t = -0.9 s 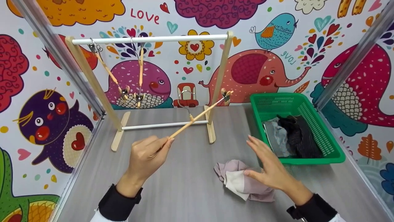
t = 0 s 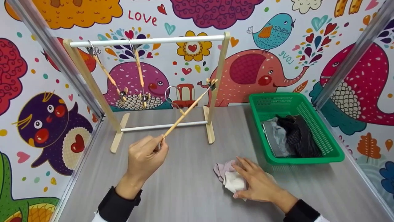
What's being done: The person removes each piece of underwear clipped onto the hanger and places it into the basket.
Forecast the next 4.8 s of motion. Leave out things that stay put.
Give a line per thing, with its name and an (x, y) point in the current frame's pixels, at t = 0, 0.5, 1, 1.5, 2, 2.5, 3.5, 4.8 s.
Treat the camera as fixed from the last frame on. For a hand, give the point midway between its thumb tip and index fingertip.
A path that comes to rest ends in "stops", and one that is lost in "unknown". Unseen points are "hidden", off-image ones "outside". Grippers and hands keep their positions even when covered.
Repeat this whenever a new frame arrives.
wooden clip hanger: (184, 115) (183, 112) (179, 105) (180, 97) (179, 85) (180, 75) (183, 69) (179, 73)
pink and white underwear: (235, 177) (235, 177) (235, 176) (238, 172) (245, 161) (255, 154) (272, 136) (279, 126)
left hand: (164, 141) (165, 140) (164, 132) (164, 124) (167, 113) (172, 101) (178, 89) (184, 102)
right hand: (233, 182) (234, 185) (239, 183) (239, 177) (245, 165) (253, 158) (271, 140) (279, 126)

